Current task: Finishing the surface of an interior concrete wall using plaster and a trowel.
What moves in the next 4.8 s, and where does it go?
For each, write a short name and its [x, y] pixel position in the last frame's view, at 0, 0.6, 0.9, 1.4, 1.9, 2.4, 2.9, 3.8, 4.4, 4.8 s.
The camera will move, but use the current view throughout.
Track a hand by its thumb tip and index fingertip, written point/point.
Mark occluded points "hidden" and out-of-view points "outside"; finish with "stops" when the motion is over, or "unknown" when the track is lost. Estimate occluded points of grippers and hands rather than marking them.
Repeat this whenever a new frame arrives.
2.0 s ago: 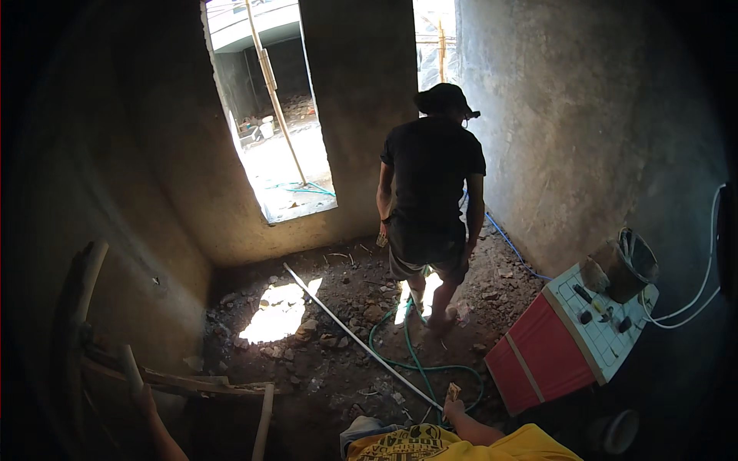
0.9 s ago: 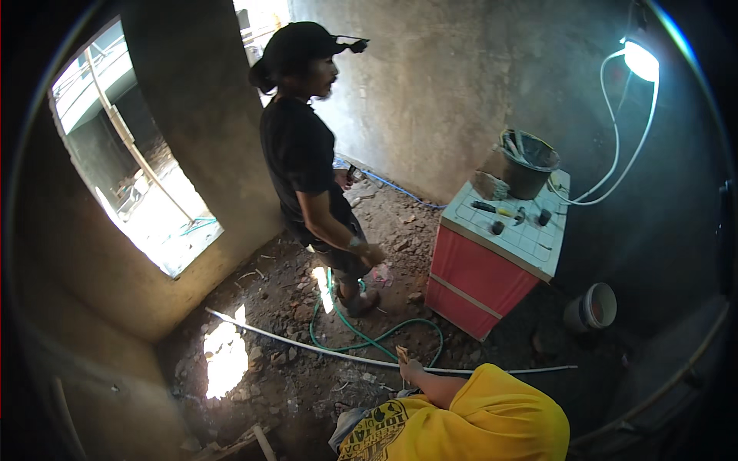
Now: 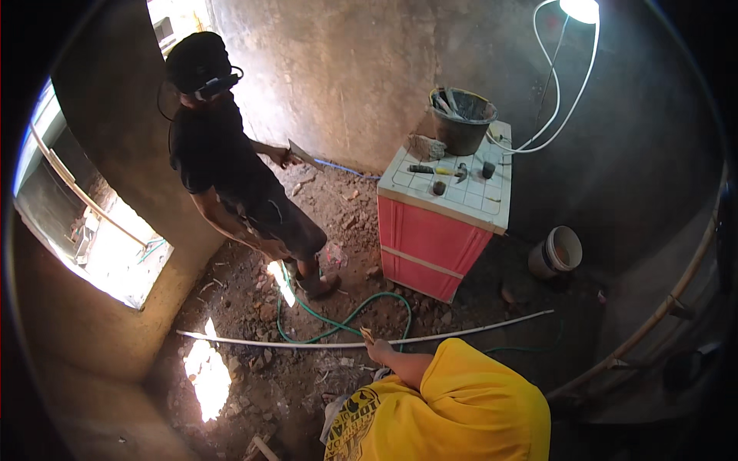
small tan folded piece of paper: [367, 337] [370, 336] [376, 334] [375, 336] [379, 334] [375, 333] [378, 330] stops
right hand: [365, 344]/[374, 349] [368, 343]/[375, 356] [374, 342]/[377, 353] [373, 340]/[380, 351] [374, 340]/[380, 350] [373, 338]/[377, 350] [375, 334]/[381, 345] stops

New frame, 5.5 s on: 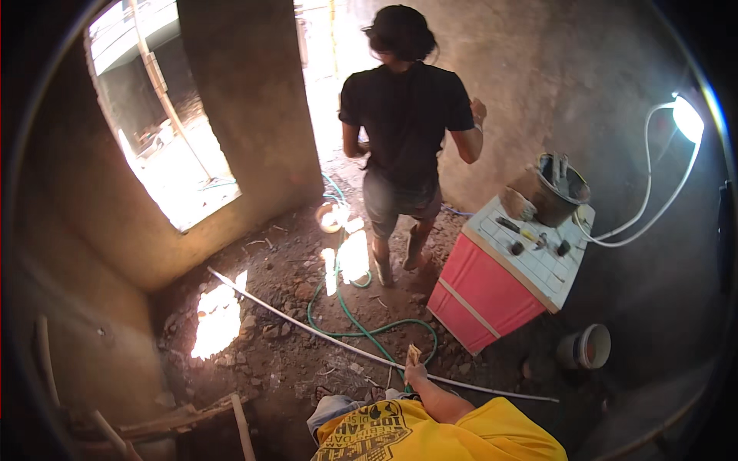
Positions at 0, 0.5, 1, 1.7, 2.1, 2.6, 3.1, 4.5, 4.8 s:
left hand: [128, 432]/[119, 435] [130, 435]/[125, 436] [128, 441]/[123, 443] [128, 442]/[125, 448] stops
right hand: [407, 359]/[409, 368] [415, 360]/[419, 367] [413, 356]/[419, 364] [411, 352]/[419, 358] [409, 350]/[414, 359] [400, 342]/[406, 352] [404, 346]/[410, 357] [411, 356]/[416, 364] [410, 357]/[416, 364]

